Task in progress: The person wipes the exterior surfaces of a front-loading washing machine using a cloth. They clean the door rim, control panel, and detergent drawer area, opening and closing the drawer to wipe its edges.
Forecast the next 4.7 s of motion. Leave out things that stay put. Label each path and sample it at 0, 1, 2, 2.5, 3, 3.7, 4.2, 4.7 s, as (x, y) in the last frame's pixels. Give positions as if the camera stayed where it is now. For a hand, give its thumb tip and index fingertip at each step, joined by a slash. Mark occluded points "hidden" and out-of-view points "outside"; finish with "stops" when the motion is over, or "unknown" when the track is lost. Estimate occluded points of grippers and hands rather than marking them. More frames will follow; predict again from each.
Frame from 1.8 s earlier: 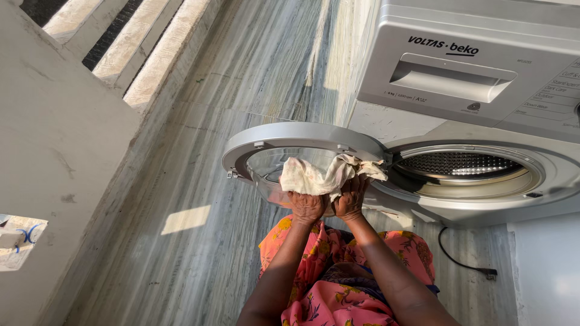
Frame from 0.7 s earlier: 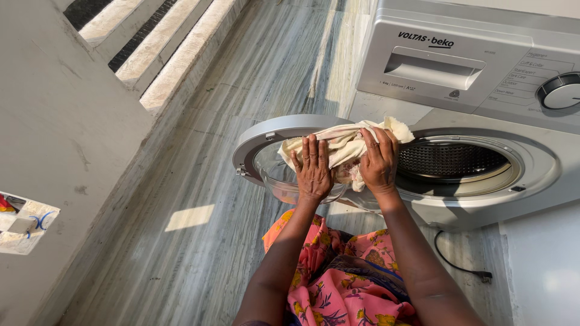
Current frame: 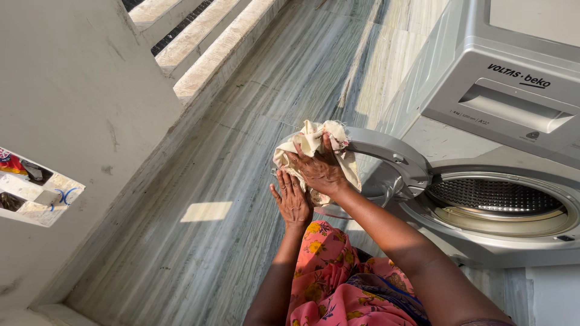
cream floral cloth: (313, 152) (338, 183) (295, 202) (335, 213) (344, 193) (353, 223) (285, 212) (419, 224)
round washing machine door: (361, 172) (361, 172) (361, 172) (361, 172) (361, 172) (352, 170) (348, 170) (347, 178)
left hand: (306, 188)/(290, 173) (370, 199)/(372, 176) (306, 205)/(310, 202) (327, 211)/(331, 210) (314, 182)/(305, 171) (307, 120)/(299, 132) (308, 128)/(300, 137) (309, 130)/(299, 144)
right hand: (298, 169)/(289, 152) (362, 198)/(373, 181) (297, 221)/(289, 211) (321, 226)/(309, 222) (356, 196)/(352, 185) (340, 199)/(344, 195) (275, 192)/(271, 188) (388, 203)/(387, 194)

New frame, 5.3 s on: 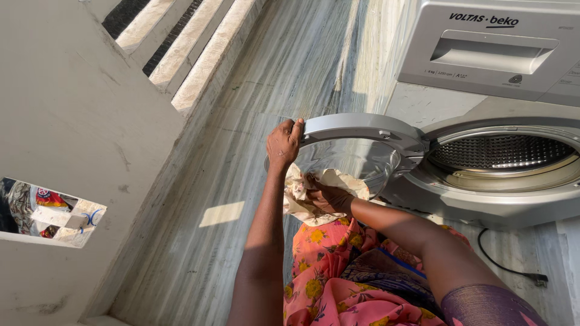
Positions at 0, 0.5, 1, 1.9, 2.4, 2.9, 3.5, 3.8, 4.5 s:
cream floral cloth: (322, 195) (323, 174) (424, 132) (472, 68) (494, 95) outside outside outside outside
round washing machine door: (346, 158) (346, 147) (338, 159) (341, 161) (338, 161) (325, 157) (318, 152) (329, 149) (330, 153)
left hand: (300, 119)/(293, 134) (300, 118)/(295, 132) (303, 126)/(294, 141) (291, 130)/(291, 138) (283, 131)/(284, 137) (273, 123)/(274, 126) (273, 111)/(275, 115) (276, 104)/(277, 110) (275, 114)/(278, 117)
right hand: (317, 195)/(306, 191) (344, 167)/(336, 165) (400, 111)/(400, 107) (506, 46)/(512, 32) (453, 105)/(486, 72) outside outside outside outside

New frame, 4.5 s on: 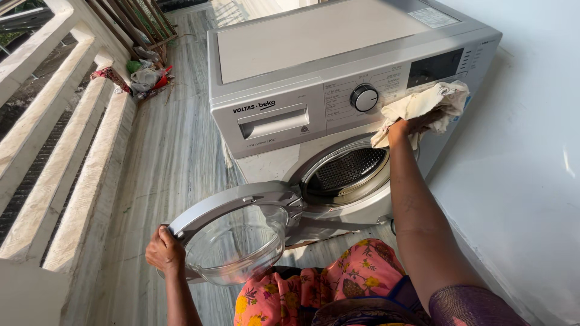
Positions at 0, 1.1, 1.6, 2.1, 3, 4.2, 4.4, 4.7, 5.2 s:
cream floral cloth: (421, 107) (374, 249) (338, 291) (330, 293) (452, 239) (378, 181) (389, 183) (311, 209) (388, 163)
round washing machine door: (236, 234) (234, 236) (256, 243) (275, 260) (374, 204) (358, 177) stops
left hand: (160, 228)/(167, 228) (157, 233)/(164, 235) (188, 246)/(193, 257) (247, 272)/(230, 291) (420, 197)/(391, 192) (316, 213)/(311, 212) (298, 193)/(268, 185) (284, 195)/(249, 197) (239, 205)/(238, 203)
right hand: (419, 103)/(432, 99) (370, 235)/(364, 229) (333, 295)/(334, 287) (336, 298)/(338, 292) (467, 229)/(465, 223) (381, 185)/(384, 176) (365, 183)/(376, 172) (330, 200)/(339, 196) (360, 150)/(368, 146)

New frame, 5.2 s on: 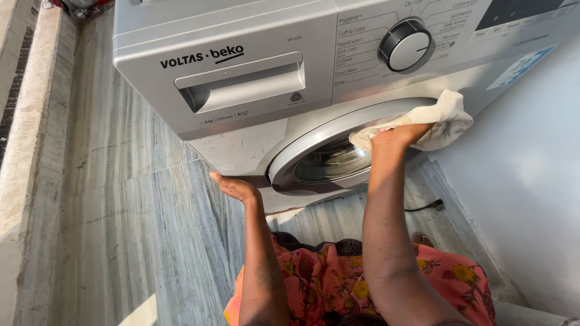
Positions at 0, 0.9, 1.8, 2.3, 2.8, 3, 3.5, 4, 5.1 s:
cream floral cloth: (426, 120) (386, 140) (397, 140) (353, 170) (393, 159) (347, 170) (477, 133) (378, 133) (316, 155)
left hand: (211, 176)/(212, 168) (319, 144)/(317, 133) (323, 151)/(309, 137) (319, 159)/(310, 142) (322, 157)/(313, 143) (324, 158)/(314, 143) (322, 154)/(312, 140) (312, 153)/(300, 143) (220, 182)/(203, 174)
right hand: (387, 99)/(398, 92) (379, 153)/(392, 131) (389, 112)/(410, 99) (338, 174)/(337, 156) (375, 154)/(383, 151) (314, 169)/(316, 168) (444, 126)/(467, 115) (357, 139)/(369, 138) (285, 180)/(280, 172)

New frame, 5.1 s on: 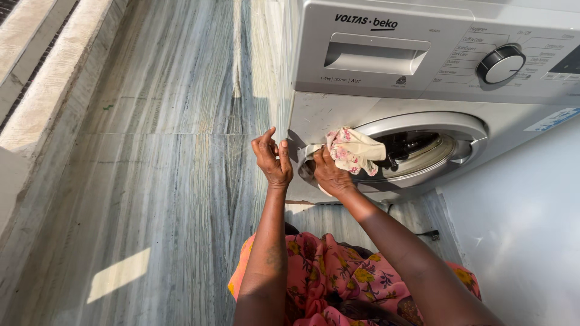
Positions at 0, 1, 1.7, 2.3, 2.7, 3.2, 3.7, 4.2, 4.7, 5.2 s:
cream floral cloth: (351, 151) (443, 101) (422, 90) (328, 106) (396, 152) (451, 245) (505, 181) (423, 93) (440, 100) (475, 99)
detergent drawer: (373, 54) (373, 54) (373, 54) (373, 54) (373, 54) (374, 84) (409, 104) (379, 95) (363, 106) (387, 97)
left hand: (284, 141)/(274, 129) (338, 145)/(313, 122) (304, 131)/(276, 118) (304, 133)/(279, 121) (353, 133)/(346, 109) (388, 60)/(379, 70) (399, 127)/(400, 119) (325, 94)/(308, 82) (317, 94)/(314, 92) (329, 95)/(315, 85)
right hand: (318, 166)/(315, 158) (410, 93)/(459, 76) (368, 102)/(384, 71) (280, 124)/(277, 100) (381, 180)/(371, 176) (466, 231)/(461, 226) (537, 177)/(547, 163) (372, 87)/(395, 59) (417, 100)/(443, 63) (455, 90)/(492, 61)

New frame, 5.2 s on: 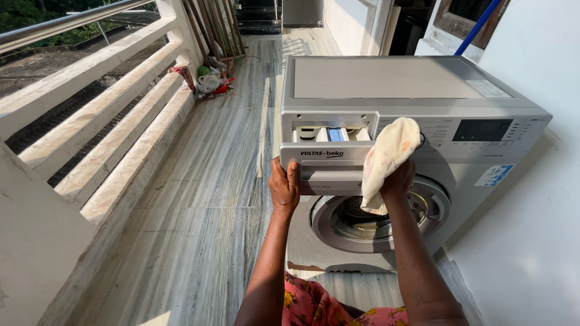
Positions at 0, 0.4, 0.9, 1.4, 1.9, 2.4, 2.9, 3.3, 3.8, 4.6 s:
cream floral cloth: (388, 161) (379, 207) (348, 192) (341, 190) (380, 167) (320, 190) (381, 160) (345, 160) (394, 180) (416, 159)
detergent drawer: (331, 163) (336, 168) (341, 166) (341, 165) (333, 166) (343, 163) (334, 164) (344, 165) (334, 171) (339, 162)
left hand: (293, 163)/(289, 158) (292, 165)/(287, 158) (283, 165)/(288, 154) (283, 166)/(288, 156) (283, 180)/(284, 162) (256, 184)/(287, 169) (283, 180)/(293, 175) (284, 180)/(292, 173) (285, 161)/(282, 143) (290, 152)/(290, 148)
right hand: (375, 157)/(391, 139) (372, 196)/(384, 184) (297, 190)/(303, 172) (296, 187)/(305, 173) (355, 172)/(368, 153) (289, 193)/(272, 180) (348, 152)/(360, 131) (284, 173)/(285, 147) (359, 178)/(351, 162) (403, 168)/(416, 150)

